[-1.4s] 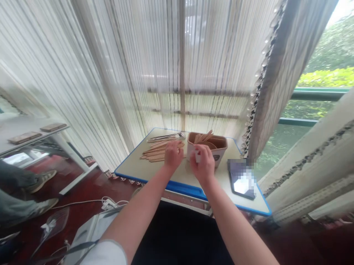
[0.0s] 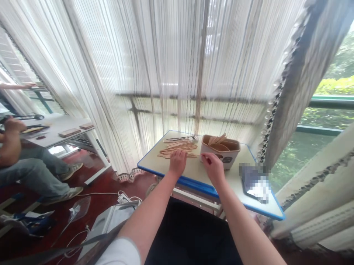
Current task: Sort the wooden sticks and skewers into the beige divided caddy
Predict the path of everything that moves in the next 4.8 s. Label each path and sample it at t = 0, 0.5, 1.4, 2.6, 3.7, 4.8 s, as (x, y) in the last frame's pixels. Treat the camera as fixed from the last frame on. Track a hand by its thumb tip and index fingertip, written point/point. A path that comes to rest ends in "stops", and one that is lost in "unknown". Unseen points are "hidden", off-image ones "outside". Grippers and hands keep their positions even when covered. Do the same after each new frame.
wooden chopstick: (189, 157) (239, 122) (220, 139) (216, 139) hidden hidden
left hand: (187, 154)/(187, 153) (222, 129)/(226, 125) (218, 141)/(217, 137) (216, 140)/(215, 140) (179, 158)/(179, 156) (177, 157)/(179, 156)
right hand: (204, 155)/(201, 154) (269, 114)/(262, 111) (227, 136)/(223, 133) (222, 138)/(222, 129) (188, 161)/(187, 154) (190, 159)/(190, 160)

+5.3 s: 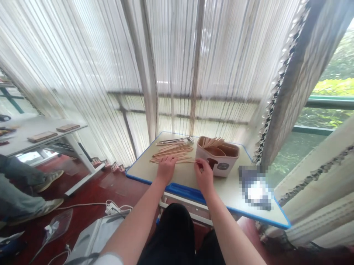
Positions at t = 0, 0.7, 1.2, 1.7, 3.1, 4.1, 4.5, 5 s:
wooden chopstick: (180, 162) (218, 123) (226, 128) (217, 138) hidden hidden hidden hidden
wooden chopstick: hidden hidden hidden hidden (178, 161) (221, 129) (213, 136) (210, 141)
left hand: (175, 161)/(178, 159) (209, 134)/(210, 133) (210, 125)/(217, 135) (210, 125)/(217, 137) (181, 163)/(181, 164) (216, 133)/(219, 129) (208, 144)/(208, 141) (206, 140)/(208, 143)
right hand: (197, 162)/(196, 159) (234, 109)/(233, 105) (239, 117)/(235, 114) (224, 133)/(221, 133) (186, 162)/(184, 162) (240, 113)/(234, 109) (220, 123)/(216, 123) (216, 138)/(214, 137)

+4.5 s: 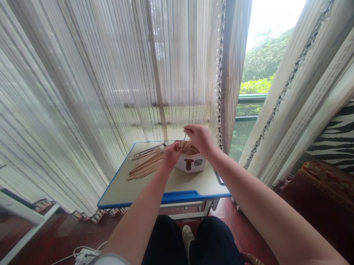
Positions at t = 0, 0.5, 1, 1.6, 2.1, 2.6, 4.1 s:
wooden chopstick: hidden hidden hidden hidden (148, 173) (151, 174) (176, 139)
left hand: (181, 148)/(181, 145) (179, 145)/(181, 147) (182, 145)/(182, 147) (170, 150)/(166, 142) (151, 173)/(150, 173) (148, 175)/(150, 174) (173, 148)/(172, 142)
right hand: (186, 130)/(183, 130) (187, 142)/(185, 140) (186, 141)/(185, 138) (183, 143)/(183, 135) (161, 171)/(159, 167) (161, 170)/(160, 171) (181, 129)/(180, 128)

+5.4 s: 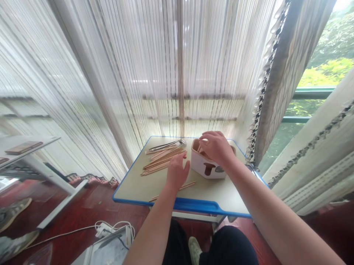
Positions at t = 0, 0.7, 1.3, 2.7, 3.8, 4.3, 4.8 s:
wooden chopstick: (177, 190) (162, 174) (164, 181) (196, 181) (201, 147) (207, 146) hidden
left hand: (187, 163)/(188, 156) (168, 172)/(170, 173) (166, 174)/(167, 174) (180, 168)/(181, 159) (197, 153)/(198, 147) (199, 154)/(200, 150) (178, 158)/(178, 152)
right hand: (203, 140)/(200, 140) (182, 171)/(181, 174) (182, 173)/(180, 173) (217, 162)/(215, 159) (201, 141)/(197, 144) (208, 138)/(204, 139) (199, 170)/(196, 161)

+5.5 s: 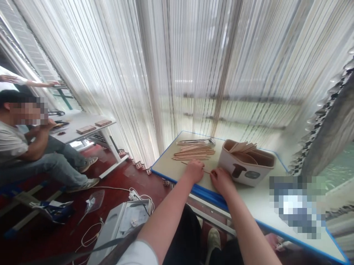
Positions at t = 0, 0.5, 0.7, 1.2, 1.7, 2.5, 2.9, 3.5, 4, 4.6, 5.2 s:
wooden chopstick: (200, 170) (219, 152) (247, 129) (253, 142) (251, 145) hidden hidden hidden hidden hidden hidden
wooden chopstick: hidden hidden hidden hidden hidden (192, 161) (193, 163) (197, 160) (221, 142) (246, 137) (242, 146)
left hand: (202, 169)/(204, 168) (212, 157)/(215, 151) (224, 145)/(227, 140) (239, 146)/(243, 145) (242, 147)/(241, 148) (191, 161)/(191, 161) (190, 161)/(190, 161) (196, 161)/(199, 160) (216, 147)/(218, 141) (246, 136)/(244, 135) unknown
right hand: (212, 173)/(211, 172) (233, 150)/(232, 149) (260, 126)/(263, 121) (251, 136)/(247, 133) (251, 145)/(241, 140) (203, 165)/(201, 159) (205, 164)/(203, 163) (211, 161)/(209, 161) (230, 138)/(224, 140) (258, 124)/(254, 125) (248, 138)/(245, 143)

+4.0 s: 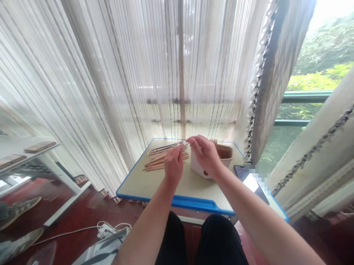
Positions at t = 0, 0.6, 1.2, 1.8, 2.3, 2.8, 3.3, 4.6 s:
wooden chopstick: (184, 146) (205, 136) (205, 145) hidden hidden hidden hidden hidden
wooden chopstick: hidden hidden hidden hidden (163, 169) (166, 168) (206, 134) hidden
left hand: (181, 151)/(183, 145) (206, 135)/(205, 134) unknown
right hand: (189, 141)/(185, 144) (211, 123)/(209, 125) (208, 137)/(207, 142) (205, 149)/(208, 138) (176, 170)/(173, 166) (178, 165)/(177, 166) (218, 119)/(212, 118) (195, 161)/(191, 151)

